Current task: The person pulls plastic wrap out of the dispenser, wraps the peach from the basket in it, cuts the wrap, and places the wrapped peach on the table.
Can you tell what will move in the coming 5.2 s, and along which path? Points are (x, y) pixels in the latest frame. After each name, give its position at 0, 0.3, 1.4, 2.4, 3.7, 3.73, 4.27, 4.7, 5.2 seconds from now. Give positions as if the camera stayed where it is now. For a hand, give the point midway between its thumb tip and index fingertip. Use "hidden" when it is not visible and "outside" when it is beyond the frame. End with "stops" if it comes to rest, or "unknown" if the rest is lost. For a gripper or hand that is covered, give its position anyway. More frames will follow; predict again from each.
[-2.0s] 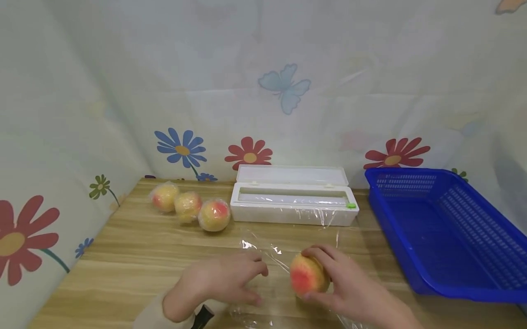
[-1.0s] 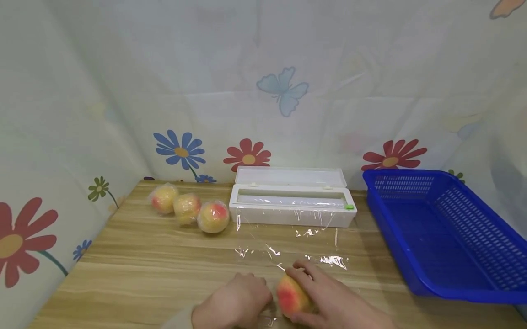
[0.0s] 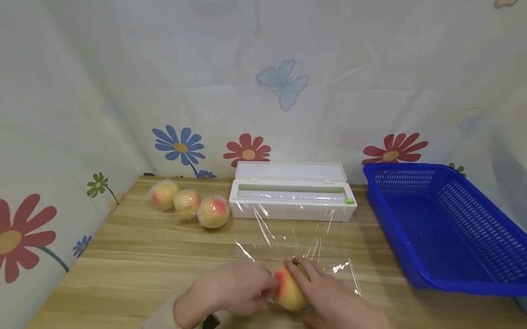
yellow-red peach: (290, 288) (290, 287) (291, 276) (293, 267) (288, 250) (288, 250) (287, 243) (285, 238) (285, 234)
sheet of clear plastic wrap: (293, 252) (295, 249) (294, 248) (292, 242) (295, 233) (295, 232) (295, 227) (294, 224) (292, 223)
left hand: (268, 295) (268, 290) (269, 263) (297, 262) (291, 235) (291, 234) (288, 239) (284, 232) (282, 226)
right hand: (294, 283) (296, 279) (296, 268) (300, 254) (297, 252) (297, 251) (297, 242) (296, 239) (293, 232)

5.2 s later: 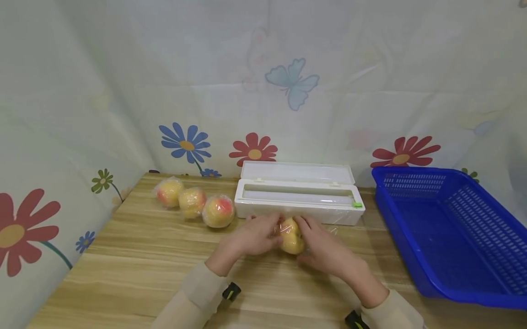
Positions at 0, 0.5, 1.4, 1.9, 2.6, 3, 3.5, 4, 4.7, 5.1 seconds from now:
yellow-red peach: (291, 236) (290, 234) (296, 226) (295, 224) (292, 220) (292, 219) (293, 217) (296, 221) (299, 230) (301, 243)
sheet of clear plastic wrap: (298, 225) (298, 224) (301, 219) (302, 218) (312, 221) (312, 220) (312, 217) (315, 219) (320, 225) (320, 233)
left hand: (288, 228) (288, 225) (299, 225) (298, 222) (295, 219) (295, 218) (296, 215) (300, 219) (303, 229) (304, 241)
right hand: (299, 235) (297, 231) (299, 221) (304, 213) (351, 207) stops

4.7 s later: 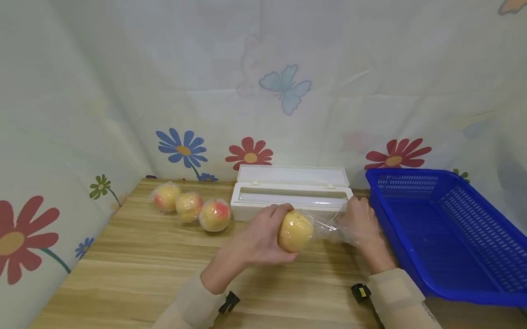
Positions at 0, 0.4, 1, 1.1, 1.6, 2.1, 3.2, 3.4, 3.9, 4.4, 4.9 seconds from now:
yellow-red peach: (295, 231) (296, 244) (296, 265) (295, 269) (292, 272) (293, 271) (288, 252) (289, 251) (290, 248) (288, 244) (284, 246)
sheet of clear plastic wrap: (315, 226) (316, 235) (312, 245) (312, 247) (303, 243) (300, 243) (298, 230) (299, 228) (299, 229) (303, 229) (304, 234)
left hand: (299, 230) (299, 242) (299, 262) (299, 265) (296, 271) (296, 271) (294, 247) (293, 245) (295, 242) (297, 235) (295, 238)
right hand: (348, 211) (348, 211) (346, 211) (346, 211) (347, 211) (346, 208) (300, 256) (298, 251) (299, 247) (308, 244) (308, 249)

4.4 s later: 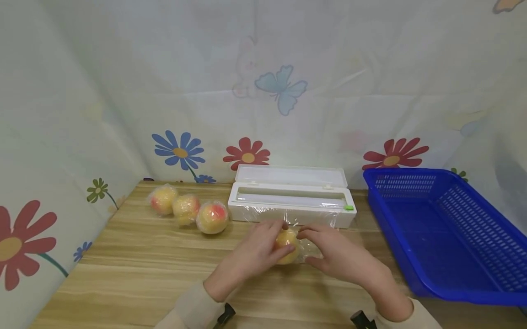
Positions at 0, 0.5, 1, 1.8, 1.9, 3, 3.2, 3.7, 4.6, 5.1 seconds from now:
sheet of clear plastic wrap: (296, 232) (297, 237) (299, 238) (314, 239) stops
left hand: (294, 236) (292, 239) (295, 228) (331, 209) (336, 217) (344, 257) (340, 238) (335, 204) (348, 205) (350, 206)
right hand: (305, 245) (305, 250) (351, 201) (355, 210) (355, 208) (341, 226) (341, 226) (340, 229) (350, 213) (351, 213)

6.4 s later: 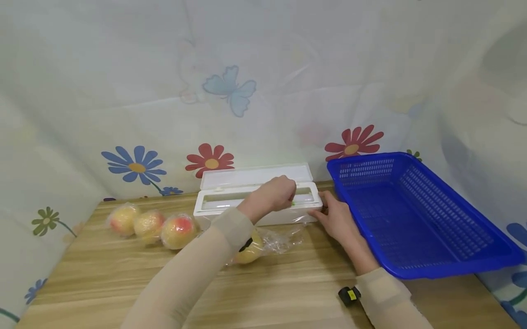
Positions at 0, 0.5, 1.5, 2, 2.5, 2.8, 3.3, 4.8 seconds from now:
sheet of clear plastic wrap: (273, 239) (273, 239) (273, 239) (273, 239) (273, 239) (273, 239) (273, 239) (256, 247)
green sliding cutter tab: (292, 203) (268, 205) (229, 209) (225, 209) (214, 210) (208, 210) (197, 211) (189, 211)
left hand: (290, 200) (268, 202) (233, 207) (227, 206) (222, 210) (212, 210) (200, 210) (259, 241)
right hand: (316, 201) (317, 202) (317, 202) (317, 202) (317, 202) (317, 202) (317, 203) (295, 219)

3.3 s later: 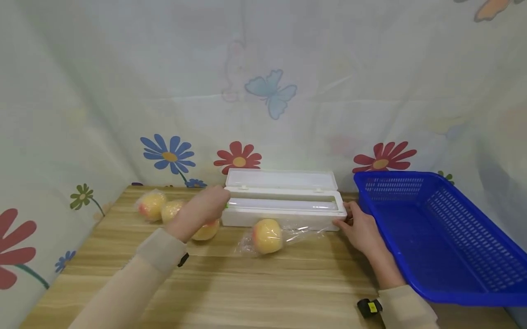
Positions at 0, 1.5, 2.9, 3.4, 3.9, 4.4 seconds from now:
yellow-red peach: (268, 236) (278, 246) (286, 237) (291, 238) (293, 233) (304, 228)
sheet of clear plastic wrap: (287, 235) (298, 246) (290, 228) (288, 230) (287, 227) (291, 220)
left hand: (226, 205) (281, 243) (291, 229) (290, 230) (291, 226) (286, 214)
right hand: (341, 212) (324, 226) (299, 220) (298, 221) (291, 229) (297, 224)

